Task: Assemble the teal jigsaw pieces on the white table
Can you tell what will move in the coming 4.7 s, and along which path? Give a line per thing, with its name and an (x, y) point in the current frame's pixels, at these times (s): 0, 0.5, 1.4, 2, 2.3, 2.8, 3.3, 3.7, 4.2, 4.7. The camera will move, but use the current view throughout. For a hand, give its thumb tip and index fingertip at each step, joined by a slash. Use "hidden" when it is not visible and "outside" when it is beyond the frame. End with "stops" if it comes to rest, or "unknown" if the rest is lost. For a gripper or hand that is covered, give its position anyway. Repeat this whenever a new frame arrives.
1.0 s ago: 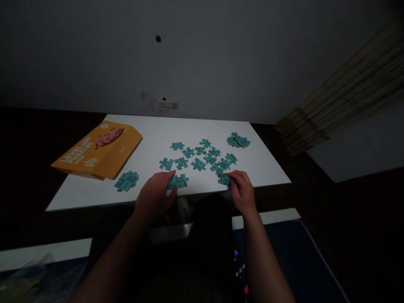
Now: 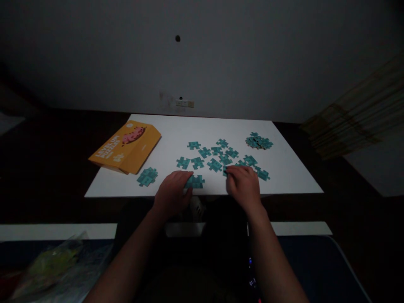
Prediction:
teal jigsaw piece: (194, 146) (194, 146) (194, 146) (194, 146) (194, 146) (195, 146) (214, 163) (217, 167) (216, 171) (222, 175)
left hand: (190, 187)/(193, 174) (191, 187)/(194, 172) (190, 189)/(195, 182) stops
right hand: (230, 175)/(224, 171) (217, 173)/(212, 168) (204, 168)/(203, 164) (207, 170)/(204, 165) (194, 156)/(189, 148) (197, 149)/(191, 140) (216, 162)/(222, 160) (218, 168)/(225, 162) (219, 173)/(225, 169) (225, 178)/(226, 174)

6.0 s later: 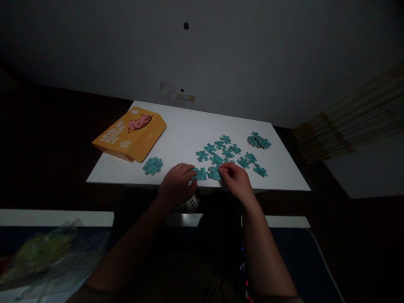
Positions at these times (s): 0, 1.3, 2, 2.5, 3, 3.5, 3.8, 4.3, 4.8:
teal jigsaw piece: hidden hidden (231, 164) (231, 164) (230, 163) (240, 176) (238, 173) hidden hidden
right hand: (219, 169)/(219, 171) (208, 181)/(206, 170) (221, 178)/(217, 176) (224, 187)/(219, 180) (233, 169)/(232, 162) (247, 179)/(243, 177) (243, 176)/(238, 173) (218, 160)/(205, 152) (221, 160)/(204, 154)

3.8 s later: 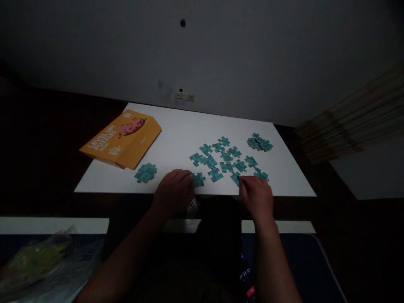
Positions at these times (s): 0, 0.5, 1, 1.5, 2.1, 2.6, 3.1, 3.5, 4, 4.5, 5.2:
teal jigsaw piece: (210, 162) (210, 162) (209, 160) (220, 158) (206, 158) (209, 161) (208, 158) stops
right hand: (243, 182)/(237, 179) (216, 164)/(202, 156) (220, 164)/(201, 158) (219, 163)/(218, 152) (209, 163)/(204, 158) (221, 167)/(212, 166) (217, 190)/(209, 179) (235, 194)/(233, 182) (235, 190)/(233, 183) (235, 190)/(232, 183) (258, 178)/(265, 167)

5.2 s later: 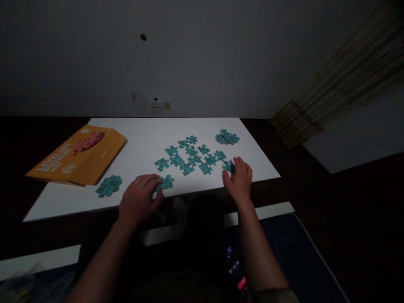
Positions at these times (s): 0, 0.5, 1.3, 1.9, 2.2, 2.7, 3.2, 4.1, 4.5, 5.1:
teal jigsaw piece: (229, 167) (211, 176) (175, 181) (176, 182) (177, 182) (207, 172) (232, 163) hidden hidden hidden
right hand: (226, 172)/(231, 160) (216, 174)/(215, 171) (180, 177)/(178, 176) (180, 180)/(176, 181) (181, 178)/(176, 179) (183, 182)/(178, 179) (232, 161)/(230, 159) (211, 162)/(212, 155) (211, 162)/(210, 153) (212, 161)/(209, 153)

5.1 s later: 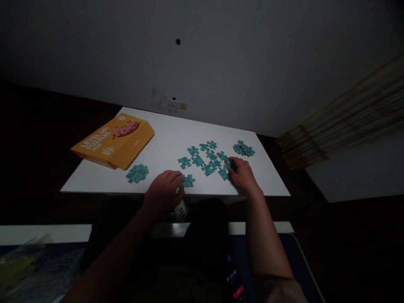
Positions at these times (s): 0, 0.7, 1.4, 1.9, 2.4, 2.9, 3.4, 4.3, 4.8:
teal jigsaw piece: (230, 164) (203, 178) (201, 178) (203, 178) (211, 183) (223, 180) (229, 175) stops
right hand: (230, 168)/(228, 160) (206, 178)/(200, 172) (204, 178)/(198, 172) (201, 183)/(201, 179) (213, 189)/(209, 186) (221, 194)/(216, 189) (250, 183)/(246, 180) (261, 170)/(256, 171) (262, 170)/(257, 171)

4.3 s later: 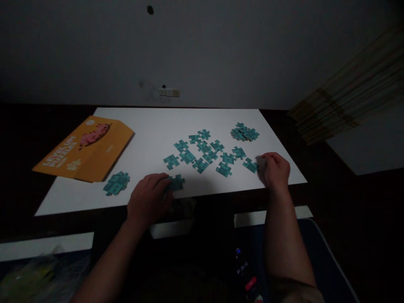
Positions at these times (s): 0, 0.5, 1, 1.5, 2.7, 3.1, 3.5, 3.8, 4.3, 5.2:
teal jigsaw piece: (251, 165) (251, 165) (251, 165) (251, 165) (196, 187) (191, 187) (192, 186) (187, 184) (188, 183) (184, 183)
right hand: (265, 158)/(259, 158) (266, 157)/(260, 158) (278, 159)/(272, 158) unknown

